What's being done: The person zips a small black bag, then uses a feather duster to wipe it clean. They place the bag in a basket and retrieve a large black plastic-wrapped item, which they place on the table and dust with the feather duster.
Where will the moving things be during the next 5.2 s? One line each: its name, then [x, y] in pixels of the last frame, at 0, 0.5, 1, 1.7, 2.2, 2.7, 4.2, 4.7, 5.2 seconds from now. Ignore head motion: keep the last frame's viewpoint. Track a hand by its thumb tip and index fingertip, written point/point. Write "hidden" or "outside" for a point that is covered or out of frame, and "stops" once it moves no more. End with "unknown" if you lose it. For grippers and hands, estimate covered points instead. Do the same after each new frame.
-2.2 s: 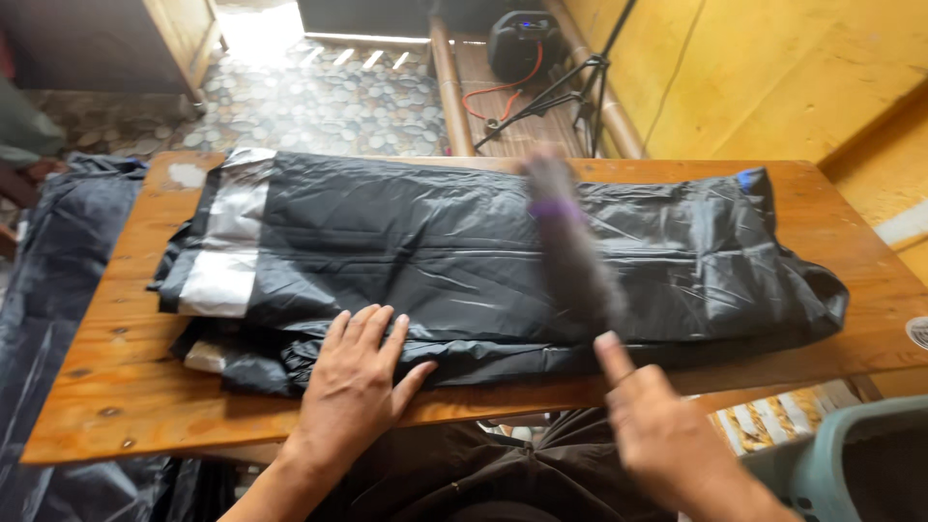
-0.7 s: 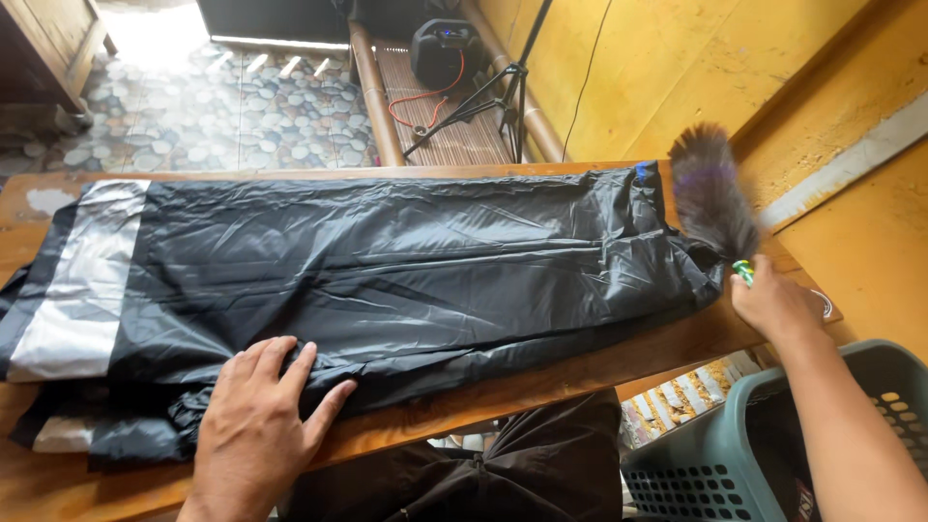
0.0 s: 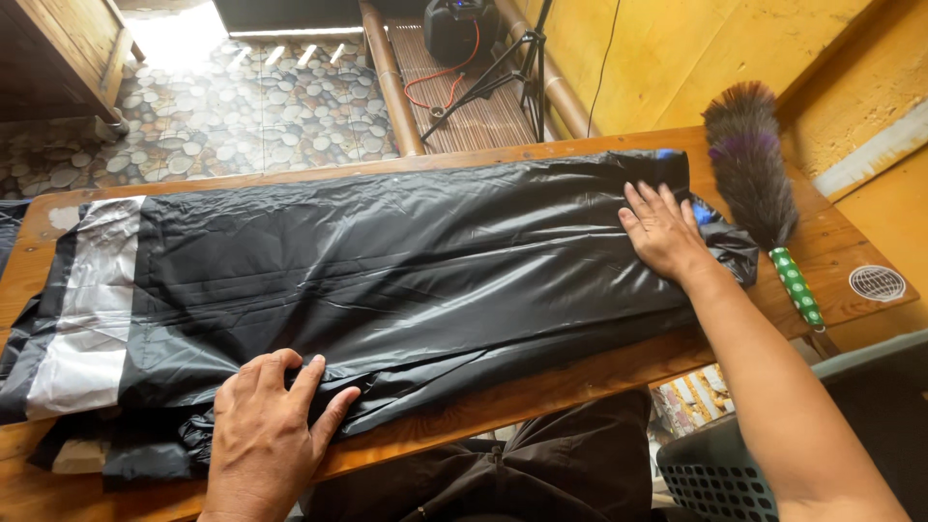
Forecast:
left hand: [352, 404]/[318, 369] [353, 411]/[315, 379] [332, 275]/[288, 213] [216, 275]/[177, 242] [218, 275]/[179, 243] [215, 279]/[179, 245] [393, 259]/[340, 201] stops
right hand: [624, 218]/[629, 192] [648, 219]/[650, 205] [652, 220]/[649, 201] [658, 218]/[650, 200] [600, 199]/[609, 175] [625, 197]/[630, 181] [629, 199]/[634, 182] [636, 200]/[646, 179] [386, 251]/[364, 214]

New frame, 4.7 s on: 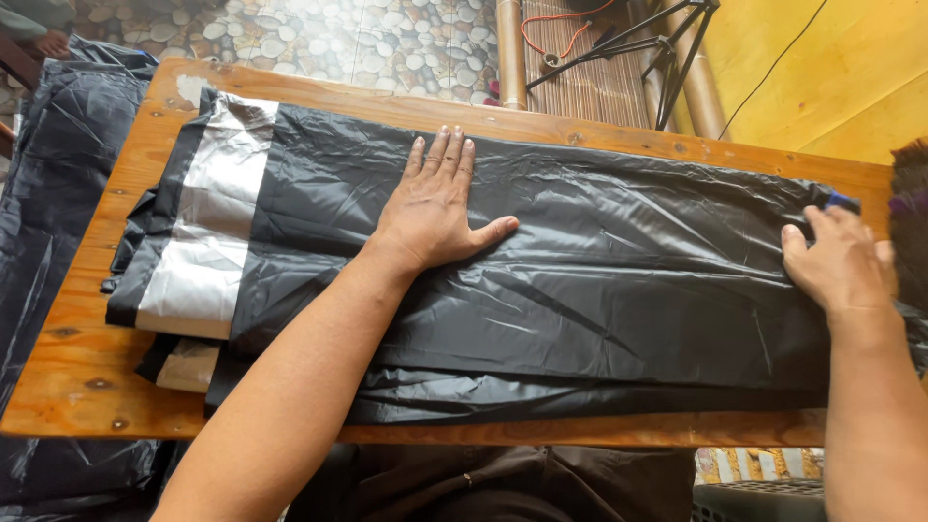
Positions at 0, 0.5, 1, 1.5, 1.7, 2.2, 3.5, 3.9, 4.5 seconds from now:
feather duster with green handle: [914, 254] [914, 254] [914, 254] [914, 254] [914, 254] [914, 254] hidden outside [797, 274]
left hand: [517, 232]/[470, 148] [514, 232]/[470, 149] [516, 227]/[470, 141] [516, 223]/[472, 139] [516, 224]/[471, 139] [514, 226]/[469, 134] [522, 212]/[494, 158] [541, 244]/[517, 188] [559, 221]/[531, 176]
right hand: [793, 236]/[810, 214] [515, 221]/[501, 172] [589, 217]/[581, 176] [627, 225]/[623, 182] [657, 224]/[660, 186] [699, 224]/[708, 194] unknown

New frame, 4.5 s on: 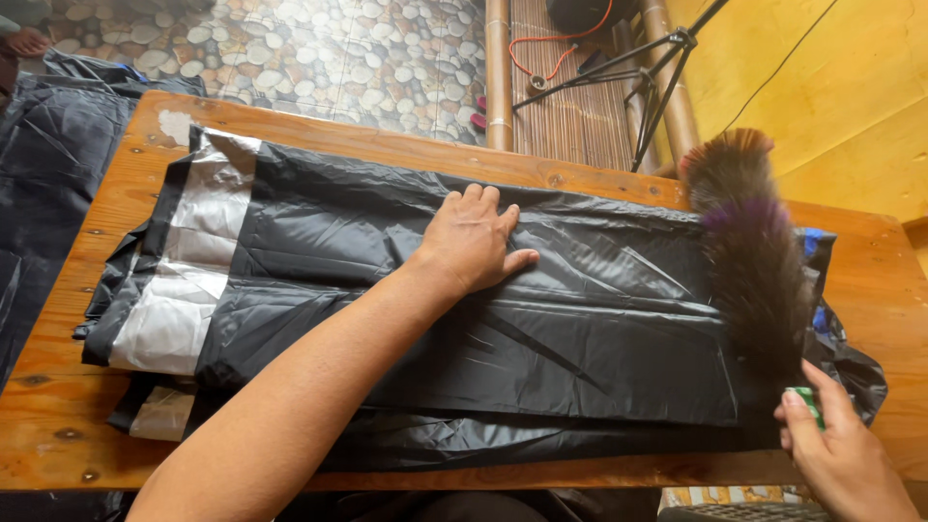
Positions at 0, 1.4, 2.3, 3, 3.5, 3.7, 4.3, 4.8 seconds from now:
feather duster with green handle: [766, 312] [550, 349] outside outside outside outside stops
folded black plastic garment with silver stripe: [486, 312] [486, 312] [486, 312] [486, 312] [486, 312] [486, 312] [486, 312] [523, 310]
left hand: [541, 266]/[515, 218] [395, 485]/[356, 394] [390, 481]/[359, 423] [388, 480]/[364, 423] [395, 506]/[364, 425] [383, 501]/[360, 425] [358, 491]/[354, 426] [367, 518]/[355, 427]
right hand: [793, 408]/[802, 373] [581, 456]/[589, 389] [696, 504]/[710, 445] [923, 463]/outside [880, 377]/[892, 387] outside [695, 479]/[680, 414] [688, 433]/[668, 407]

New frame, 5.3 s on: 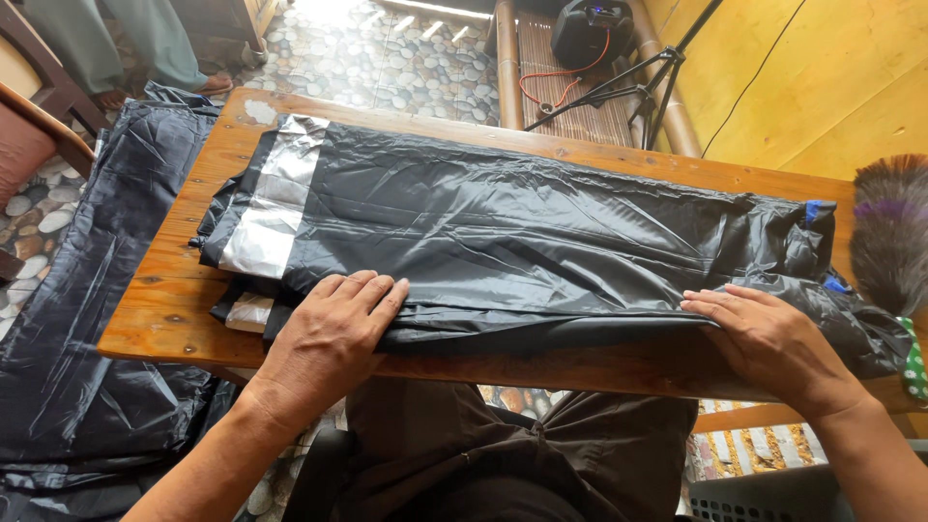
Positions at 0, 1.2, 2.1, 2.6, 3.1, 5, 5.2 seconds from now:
feather duster with green handle: [896, 273] [896, 273] [896, 273] hidden hidden hidden [840, 271]
folded black plastic garment with silver stripe: [544, 246] [532, 265] [559, 251] [554, 221] stops
left hand: [376, 334]/[405, 293] [300, 350]/[336, 307] [283, 217]/[284, 219] [367, 96]/[364, 111] [399, 134]/[387, 123] [323, 175]/[305, 139] [280, 217]/[249, 169]
right hand: [709, 330]/[685, 311] [798, 373]/[737, 328] [876, 336]/[852, 288] [824, 150]/[840, 176] [681, 178]/[676, 171] unknown

